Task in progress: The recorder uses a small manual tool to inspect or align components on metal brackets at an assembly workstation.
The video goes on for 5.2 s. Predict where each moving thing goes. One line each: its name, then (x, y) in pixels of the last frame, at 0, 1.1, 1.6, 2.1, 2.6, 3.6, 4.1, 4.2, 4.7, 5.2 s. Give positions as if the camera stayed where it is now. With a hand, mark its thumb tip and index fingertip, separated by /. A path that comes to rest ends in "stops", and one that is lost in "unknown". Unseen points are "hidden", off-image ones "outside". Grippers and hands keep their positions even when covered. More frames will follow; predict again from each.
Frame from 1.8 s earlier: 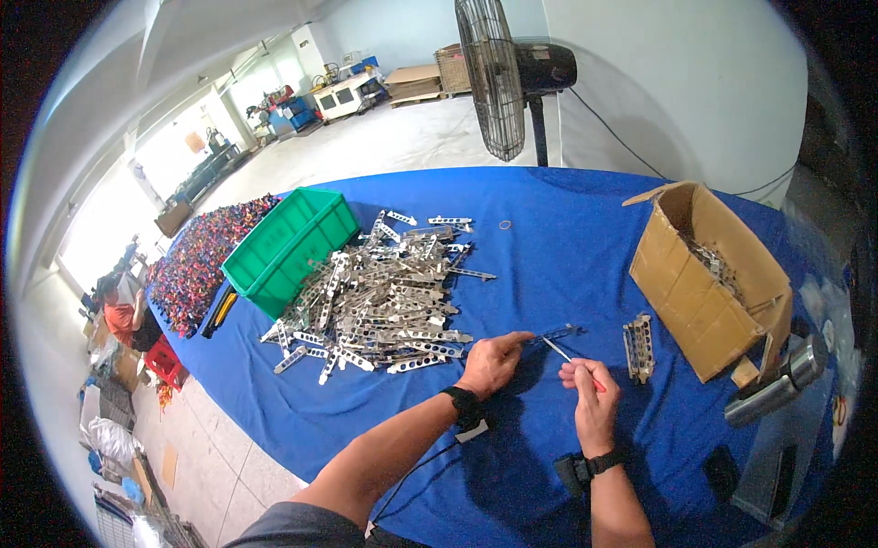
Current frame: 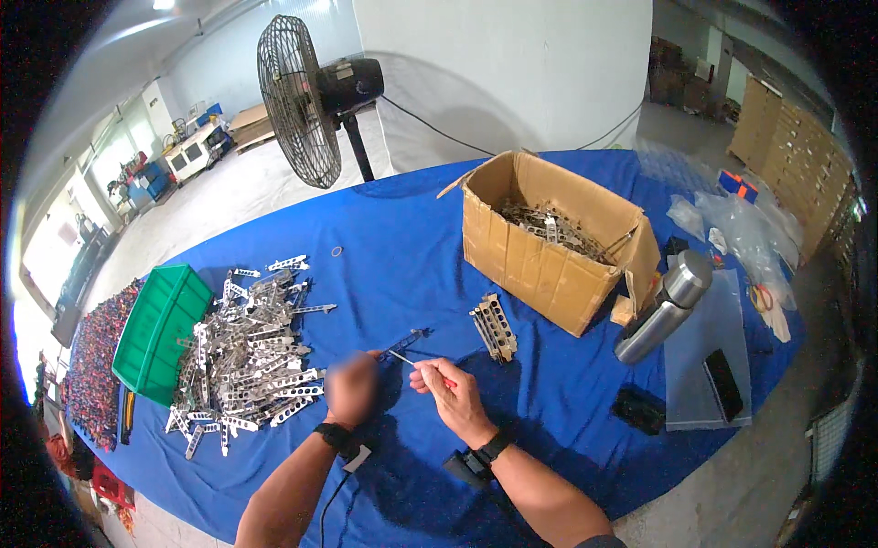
small red-handled metal file: (423, 369) (428, 373) (429, 369) (431, 370) (426, 375) (418, 382) (421, 378) (420, 381) (497, 348) (519, 334)
perforated metal bracket: (401, 344) (405, 345) (406, 342) (407, 344) (401, 345) (404, 343) (403, 343) (402, 344) (421, 353) (475, 350)
left hand: (370, 365)/(376, 352) (372, 368)/(379, 355) (375, 366)/(381, 352) (375, 367)/(382, 353) (370, 367)/(378, 353) (372, 366)/(379, 352) (371, 366)/(377, 352) (370, 367)/(376, 353) (390, 369)/(386, 351) (391, 371)/(389, 356)
right hand: (427, 366)/(415, 368) (430, 369)/(422, 372) (432, 367)/(422, 367) (434, 368)/(423, 369) (430, 371)/(420, 373) (419, 378)/(412, 378) (421, 374)/(412, 375) (419, 377)/(412, 378) (490, 337)/(482, 342) (522, 324)/(512, 329)

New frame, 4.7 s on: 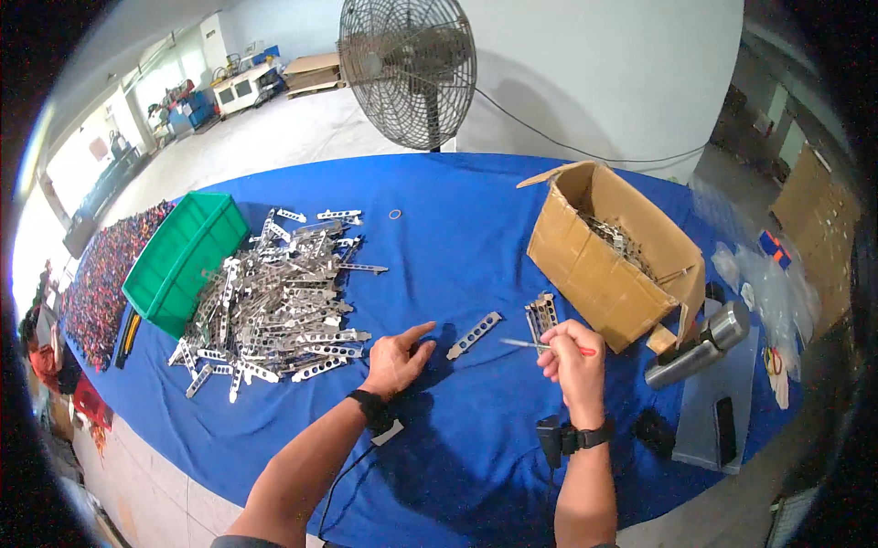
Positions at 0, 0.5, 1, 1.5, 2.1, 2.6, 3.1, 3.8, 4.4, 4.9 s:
small red-handled metal file: (549, 347) (569, 337) (508, 335) (496, 343) (496, 343) (497, 343) (501, 345) stops
perforated metal bracket: (473, 336) (522, 344) (534, 331) stops
perforated metal bracket: (336, 351) (336, 351) (336, 351) (328, 348) (318, 346) (342, 314) (419, 328) (433, 333) (426, 321) (436, 323)
left hand: (432, 345)/(429, 326) (432, 347)/(431, 331) (434, 343)/(434, 329) (348, 343)/(346, 341) (325, 347)/(324, 336) (329, 327)/(328, 314) (405, 338)/(403, 327) (410, 337)/(418, 328) (408, 326)/(413, 318) (414, 334)/(419, 320)
right hand: (545, 335)/(536, 338) (573, 329)/(563, 331) (521, 333)/(512, 330) (505, 338)/(495, 336) unknown

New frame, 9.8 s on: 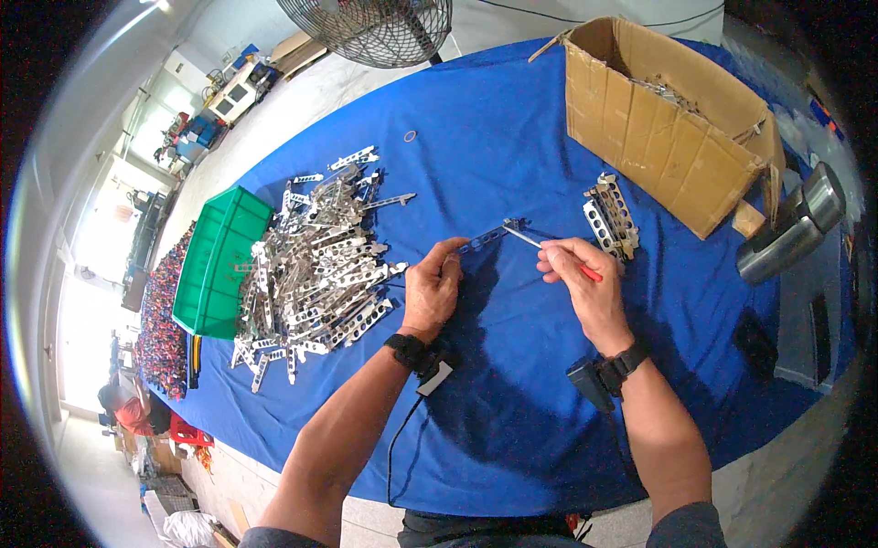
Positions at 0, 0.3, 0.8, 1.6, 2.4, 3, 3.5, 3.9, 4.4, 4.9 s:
right hand: (553, 250)/(541, 248) (554, 255)/(545, 254) (554, 256)/(546, 269) (554, 255)/(547, 266) (551, 252)/(544, 263) (552, 257)/(545, 254) stops

